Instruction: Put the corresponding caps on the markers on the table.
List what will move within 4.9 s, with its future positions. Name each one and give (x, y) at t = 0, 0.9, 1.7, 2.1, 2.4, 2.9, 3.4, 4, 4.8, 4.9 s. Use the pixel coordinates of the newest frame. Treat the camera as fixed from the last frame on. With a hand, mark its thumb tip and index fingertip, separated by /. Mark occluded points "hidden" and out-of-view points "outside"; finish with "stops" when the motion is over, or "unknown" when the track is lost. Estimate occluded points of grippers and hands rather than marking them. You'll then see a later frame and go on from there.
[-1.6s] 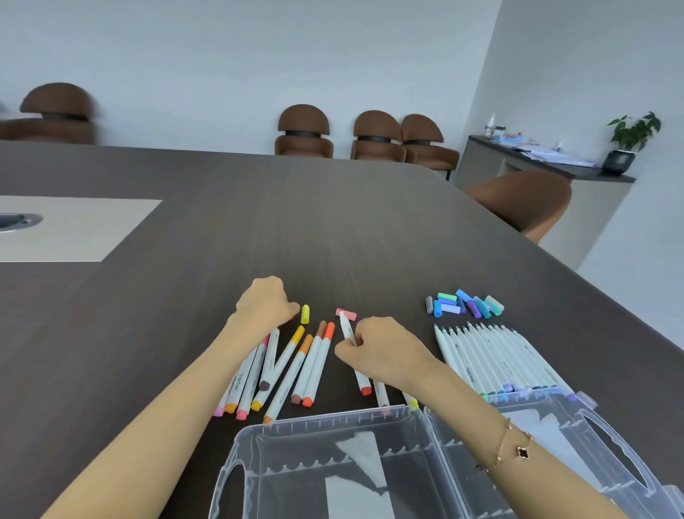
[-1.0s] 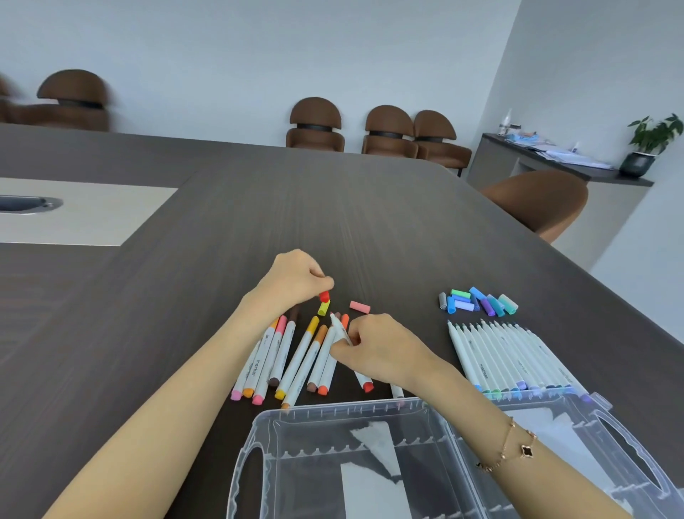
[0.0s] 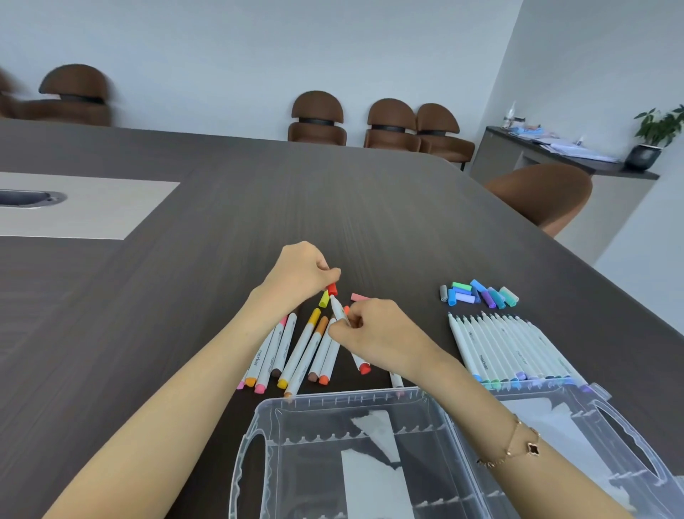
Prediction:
red marker cap: (332, 289) (343, 309) (357, 313) stops
white marker with dusty pink end: (397, 380) hidden (369, 339) (323, 315) (318, 322) (326, 330) (324, 328) stops
left hand: (337, 265)/(324, 285) (326, 284)/(327, 284) (360, 321)/(356, 340) (335, 318)/(325, 342) (326, 318)/(314, 346) (333, 330)/(322, 338) (334, 327)/(321, 340) stops
right hand: (332, 318)/(361, 339) (339, 324)/(359, 342) (361, 317)/(381, 336) (358, 288)/(361, 299) (355, 291)/(359, 294) (351, 280)/(348, 297) (350, 279)/(345, 296) (353, 278)/(348, 295) stops

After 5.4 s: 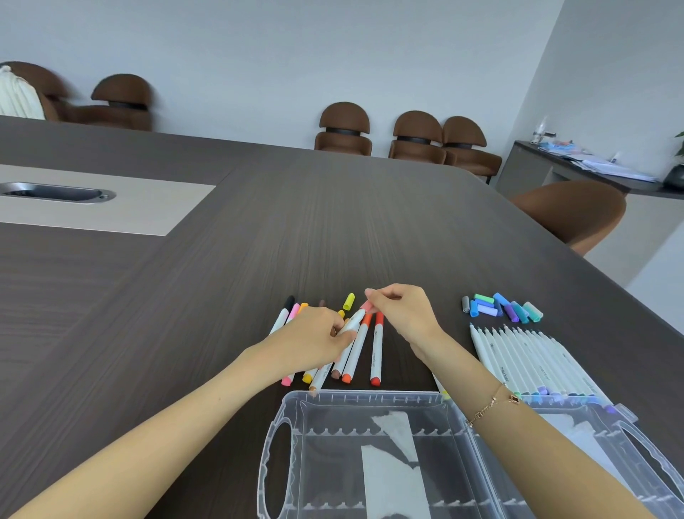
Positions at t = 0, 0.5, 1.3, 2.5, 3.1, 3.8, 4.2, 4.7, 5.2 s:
white marker with dusty pink end: (345, 330) (343, 328) (326, 344) (326, 344) hidden hidden hidden hidden hidden
dusty pink marker cap: (368, 306) (361, 307) (340, 312) stops
white marker with yellow end: (440, 386) (439, 371) (438, 346) (407, 335) (422, 355) (453, 359) stops
yellow marker cap: (348, 302) (348, 302) (350, 302) (367, 299) (385, 317) (393, 322) stops
white marker with light blue end: (481, 353) (481, 353) (481, 353) (481, 353) (481, 353) (481, 353) (476, 356) (486, 345) (497, 351)
left hand: (354, 326)/(341, 341) (350, 328)/(333, 341) (358, 283)/(344, 283) (374, 281)/(368, 295) (394, 298)/(381, 311) (474, 280)/(472, 286) (478, 294)/(477, 297) (478, 300)/(473, 301) (478, 305)/(459, 306)
right hand: (369, 287)/(364, 301) (362, 289)/(356, 309) (402, 326)/(418, 333) (374, 305)/(374, 321) (385, 322)/(390, 333) (506, 364)/(506, 371) (473, 348)/(485, 354) (492, 347)/(509, 357) (492, 348)/(523, 362)

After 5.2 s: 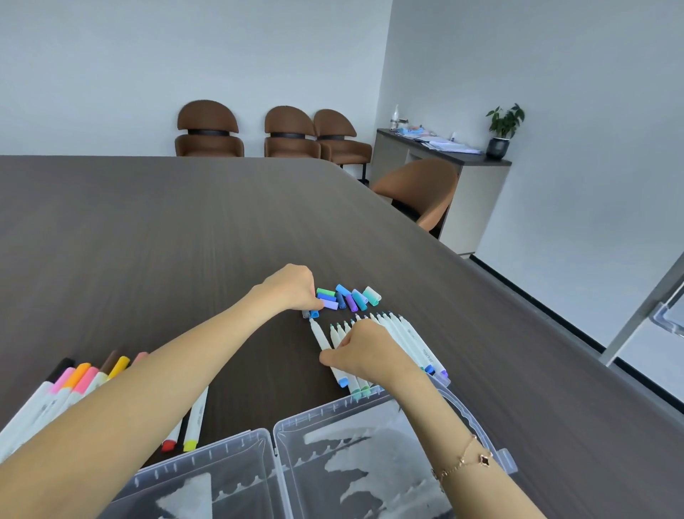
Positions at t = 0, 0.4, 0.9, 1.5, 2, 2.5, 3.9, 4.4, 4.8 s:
white marker with light blue end: (327, 352) (337, 351) (407, 336) (402, 332) (393, 329) (350, 323) (316, 337) (314, 362) (314, 362)
light blue marker cap: (343, 290) (343, 290) hidden hidden hidden (319, 274) (303, 300) (295, 329) (295, 329)
white marker with teal end: hidden hidden hidden hidden hidden hidden hidden (336, 349) (386, 336)
left hand: (319, 303)/(302, 309) (317, 276)/(312, 282) (344, 285)/(349, 284) (346, 285)/(350, 284) (352, 291)/(346, 292) (321, 258)/(325, 263) (313, 283)/(308, 291) (303, 287)/(292, 302) (359, 290)/(360, 287)
right hand: (324, 350)/(350, 358) (328, 350)/(354, 362) (400, 329)/(421, 345) (397, 323)/(411, 346) (386, 323)/(400, 340) (353, 324)/(344, 328) (331, 306)/(338, 331) (332, 341)/(352, 357) (378, 320)/(406, 333)

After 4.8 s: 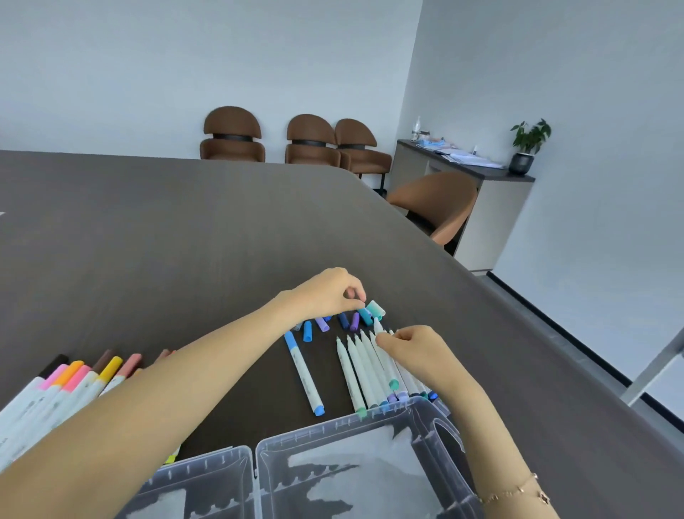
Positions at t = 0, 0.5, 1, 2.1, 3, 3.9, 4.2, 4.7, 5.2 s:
white marker with teal end: (386, 355) (404, 356) (369, 362) (339, 373) (327, 373) stops
teal marker cap: (373, 312) (360, 308) (346, 303) (324, 316) (321, 335) stops
white marker with green end: (351, 376) (351, 376) (351, 376) hidden (345, 371) (362, 363) (363, 362) (360, 362) (341, 375)
green marker cap: hidden hidden hidden hidden (329, 311) (349, 308) (350, 314) (349, 320) (335, 338)
left hand: (362, 303)/(364, 300) (385, 306)/(369, 302) (355, 295)/(357, 292) (332, 315)/(334, 311) (325, 296)/(318, 304) (354, 291)/(345, 289) (355, 298)/(345, 303) (353, 307)/(346, 311) (347, 319)/(330, 327)
right hand: (379, 337)/(406, 354) (396, 336)/(411, 356) (362, 339)/(377, 368) (326, 342)/(340, 369) (339, 358)/(359, 373) (355, 340)/(371, 364) (357, 335)/(360, 351) (349, 330)/(368, 359) (357, 356)/(373, 366)

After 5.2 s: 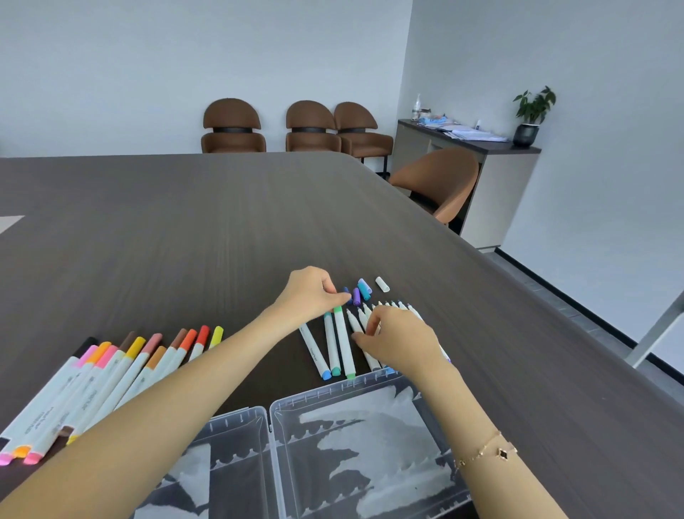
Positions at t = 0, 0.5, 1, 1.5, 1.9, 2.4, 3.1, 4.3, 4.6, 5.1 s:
white marker with gray end: (361, 339) (367, 324) (368, 323) (360, 329) (358, 329) (362, 330) (358, 329) (359, 345) stops
gray marker cap: (304, 299) (305, 298) (320, 291) (337, 283) (338, 283) (340, 287) (350, 292) (345, 312) stops
blue marker cap: (315, 315) (315, 315) (315, 315) (315, 315) (315, 315) (315, 315) (315, 315) (315, 315) (324, 328) (320, 292)
left hand: (349, 293)/(333, 302) (302, 288)/(290, 294) (329, 277)/(330, 279) (338, 275)/(338, 275) (342, 271)/(347, 274) (344, 275)/(349, 279) (356, 279)/(361, 280) (332, 304)/(308, 316) (327, 334)/(318, 318) (317, 300)/(314, 289)
right hand: (359, 326)/(375, 335) (363, 314)/(380, 332) (360, 304)/(375, 327) (349, 310)/(365, 332) (349, 314)/(364, 331) (348, 315)/(368, 333) (348, 304)/(370, 329) (367, 322)/(381, 334) (359, 309)/(369, 329) (358, 314)/(367, 331)

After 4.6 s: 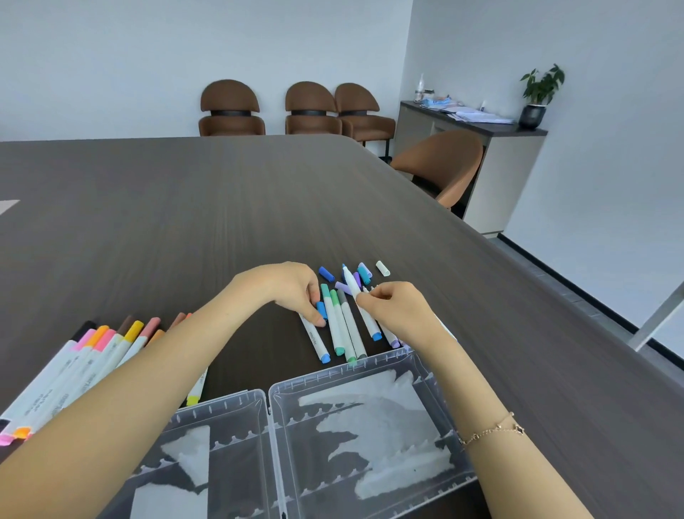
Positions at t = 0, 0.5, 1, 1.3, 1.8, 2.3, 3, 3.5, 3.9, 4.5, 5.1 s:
white marker with blue end: (361, 303) (361, 307) (361, 307) (363, 306) (359, 308) (358, 306) (335, 313) (323, 321) stops
blue marker cap: (322, 310) (318, 275) (320, 279) (326, 285) (331, 273) (341, 274) (320, 283) (321, 291) stops
white marker with lavender end: hidden hidden hidden hidden hidden hidden (380, 318) (367, 307) (389, 311) (388, 316) (396, 306)
lavender marker cap: (343, 288) (343, 288) (343, 288) (343, 288) (343, 288) (343, 288) (343, 288) (343, 288) (343, 288) (355, 286) (360, 277)
left hand: (326, 319)/(317, 302) (317, 284)/(314, 273) (324, 287)/(311, 276) (328, 276)/(319, 273) (332, 262)/(328, 264) (343, 263)/(336, 268) (324, 266)/(313, 279) (351, 268)/(344, 268) (366, 261)/(359, 254) (352, 286)/(346, 280) (358, 274)/(356, 275)
right hand: (359, 293)/(369, 313) (358, 298)/(366, 315) (354, 300)/(362, 308) (354, 297)/(358, 300) (349, 298)/(352, 307) (348, 291)/(348, 300) (390, 296)/(398, 308) (372, 310)/(391, 321) (388, 304)/(417, 312) (384, 305)/(398, 320) (394, 293)/(401, 307)

